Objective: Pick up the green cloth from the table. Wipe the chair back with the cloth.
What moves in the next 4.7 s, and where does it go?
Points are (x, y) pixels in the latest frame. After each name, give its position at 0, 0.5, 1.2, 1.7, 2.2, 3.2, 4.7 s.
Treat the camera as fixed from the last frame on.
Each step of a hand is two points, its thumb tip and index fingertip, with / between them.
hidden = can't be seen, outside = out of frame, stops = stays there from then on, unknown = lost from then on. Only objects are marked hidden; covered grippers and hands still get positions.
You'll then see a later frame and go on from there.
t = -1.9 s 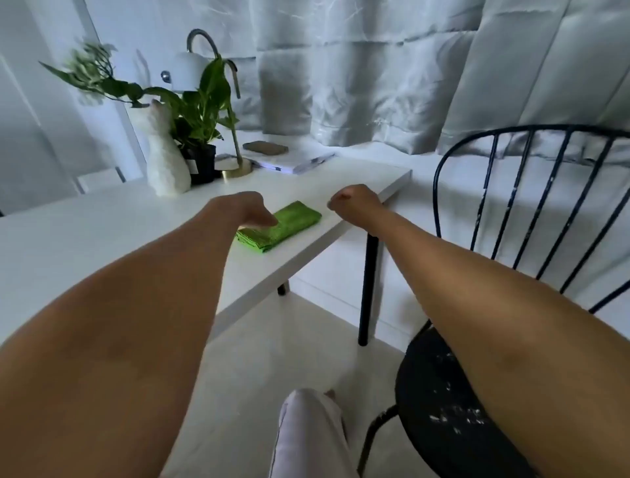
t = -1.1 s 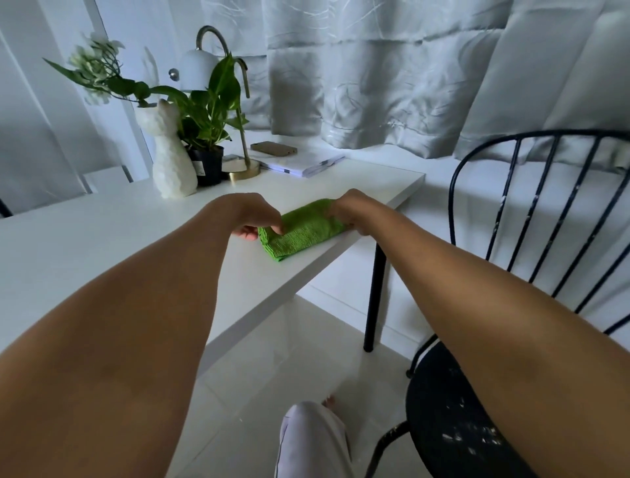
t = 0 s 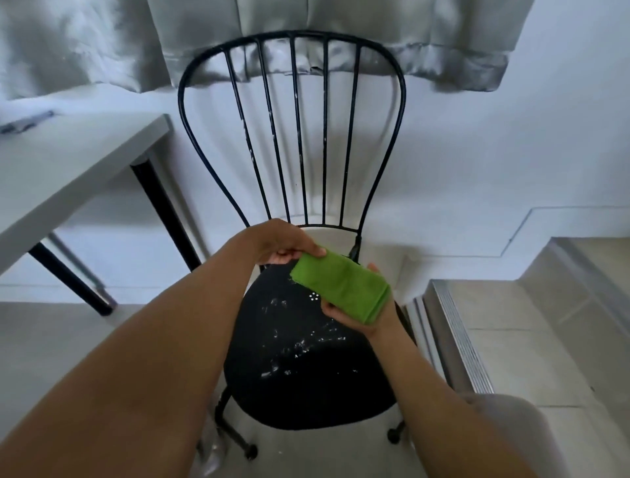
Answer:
green cloth: (341, 284) (323, 234) (284, 113) (280, 86) (257, 125) (262, 178) (308, 93)
left hand: (324, 257)/(316, 250) (272, 165)/(260, 156) (209, 89)/(211, 52) (210, 88)/(209, 51) (208, 86)/(210, 51) (211, 90)/(211, 54) (235, 90)/(245, 60)
right hand: (366, 261)/(334, 269) (352, 203)/(310, 217) (258, 103)/(288, 106) (251, 81)/(281, 80) (237, 143)/(243, 113) (238, 175)/(267, 173) (278, 98)/(301, 86)

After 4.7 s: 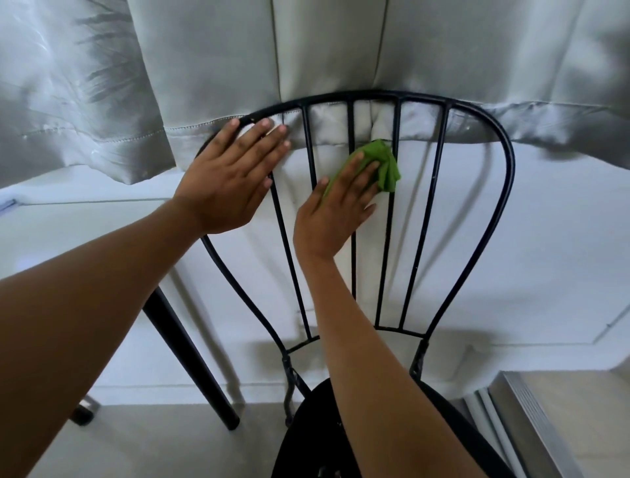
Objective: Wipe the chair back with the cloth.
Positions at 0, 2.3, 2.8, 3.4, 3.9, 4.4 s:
green cloth: (368, 169) hidden (433, 177) (418, 203) (386, 314) (437, 366)
left hand: (268, 173)/(284, 132) (295, 189)/(308, 148) (296, 191)/(309, 150) (301, 217)/(316, 178) (302, 229)/(314, 185) (384, 345)/(391, 312)

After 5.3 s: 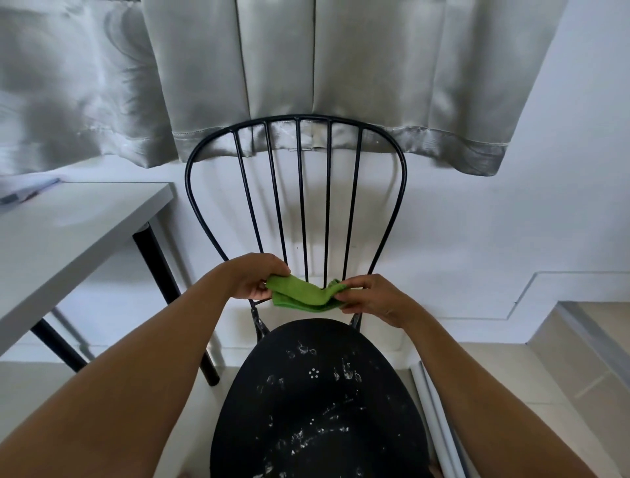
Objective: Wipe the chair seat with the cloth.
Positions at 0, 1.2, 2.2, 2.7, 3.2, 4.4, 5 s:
green cloth: (306, 294) (315, 296) (331, 335) (355, 349) (305, 341) (295, 413) (323, 413)
left hand: (290, 273)/(289, 273) (283, 280)/(286, 267) (304, 308)/(299, 311) (267, 367)/(267, 343) (261, 366)/(265, 343) (262, 368)/(273, 341) (261, 365)/(275, 342)
right hand: (334, 299)/(329, 291) (330, 288)/(333, 268) (375, 292)/(317, 315) (350, 316)/(348, 322) (279, 347)/(301, 321) (288, 448)/(276, 403) (320, 446)/(308, 404)

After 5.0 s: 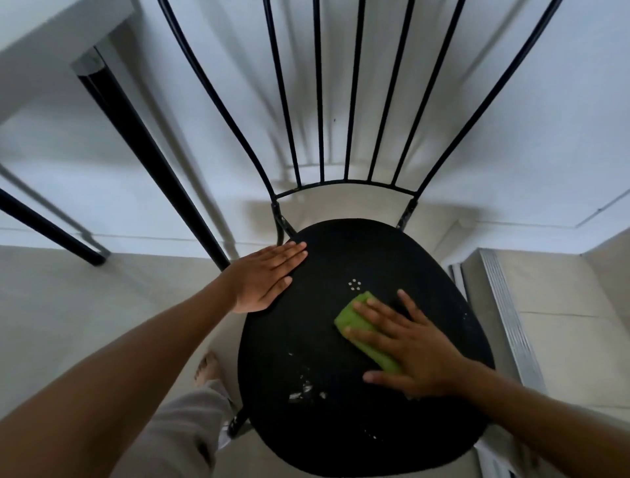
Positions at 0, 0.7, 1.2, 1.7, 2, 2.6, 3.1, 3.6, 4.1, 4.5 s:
green cloth: (368, 331) (455, 298) (436, 279) (407, 246) (404, 221) (398, 263) (297, 230) (291, 233) (384, 234) (446, 322)
left hand: (291, 275)/(306, 246) (351, 287)/(353, 253) (349, 286)/(350, 253) (349, 284)/(352, 252) (351, 283)/(352, 253) (348, 283)/(351, 253) (304, 288)/(297, 251) stops
right hand: (366, 367)/(349, 319) (425, 303)/(444, 271) (417, 287)/(426, 256) (392, 253)/(400, 226) (391, 223)/(406, 211) (377, 280)/(388, 249) (288, 236)/(281, 216) (283, 233)/(274, 216) (367, 246)/(373, 219) (434, 340)/(435, 304)

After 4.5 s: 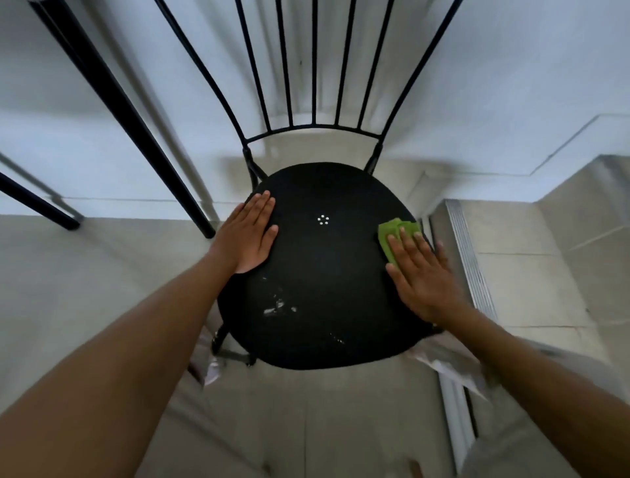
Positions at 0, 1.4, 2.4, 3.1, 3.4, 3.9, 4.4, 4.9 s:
green cloth: (403, 245) (336, 332) (430, 306) (427, 320) (445, 308) (318, 301) (325, 310) (245, 292)
left hand: (276, 225)/(270, 197) (273, 223)/(270, 196) (326, 235)/(320, 206) (326, 237)/(316, 208) (326, 238)/(317, 208) (283, 236)/(283, 211) (332, 294)/(303, 249) (274, 287)/(248, 255)
right hand: (391, 260)/(395, 232) (349, 361)/(327, 332) (439, 301)/(463, 289) (451, 294)/(433, 308) (422, 310)/(455, 303) (287, 320)/(311, 291) (367, 275)/(370, 245) (362, 313)/(356, 271)

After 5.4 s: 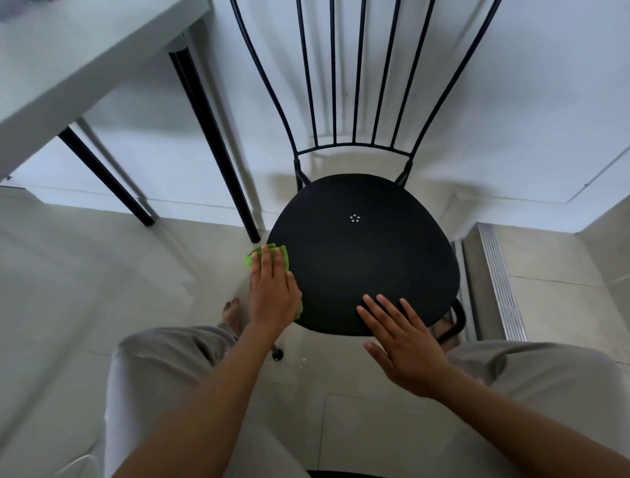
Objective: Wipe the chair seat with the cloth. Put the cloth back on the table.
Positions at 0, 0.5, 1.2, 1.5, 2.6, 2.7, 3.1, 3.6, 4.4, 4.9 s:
green cloth: (273, 276) (273, 302) (270, 310) (270, 308) (264, 237) (285, 228) (326, 210) (364, 212) (361, 264) (360, 255)
left hand: (289, 271)/(273, 246) (252, 277)/(259, 283) (245, 300)/(244, 296) (246, 293)/(247, 296) (249, 199)/(270, 204) (271, 181)/(293, 187) (319, 158)/(339, 173) (343, 195)/(345, 183) (332, 252)/(327, 235) (321, 263)/(327, 256)
right hand: (368, 337)/(365, 308) (369, 334)/(365, 306) (371, 335)/(365, 307) (371, 335)/(366, 306) (363, 291)/(364, 271) (364, 262)/(366, 240) (355, 219)/(350, 212) (392, 184)/(381, 181) (391, 252)/(379, 237) (398, 260)/(388, 253)

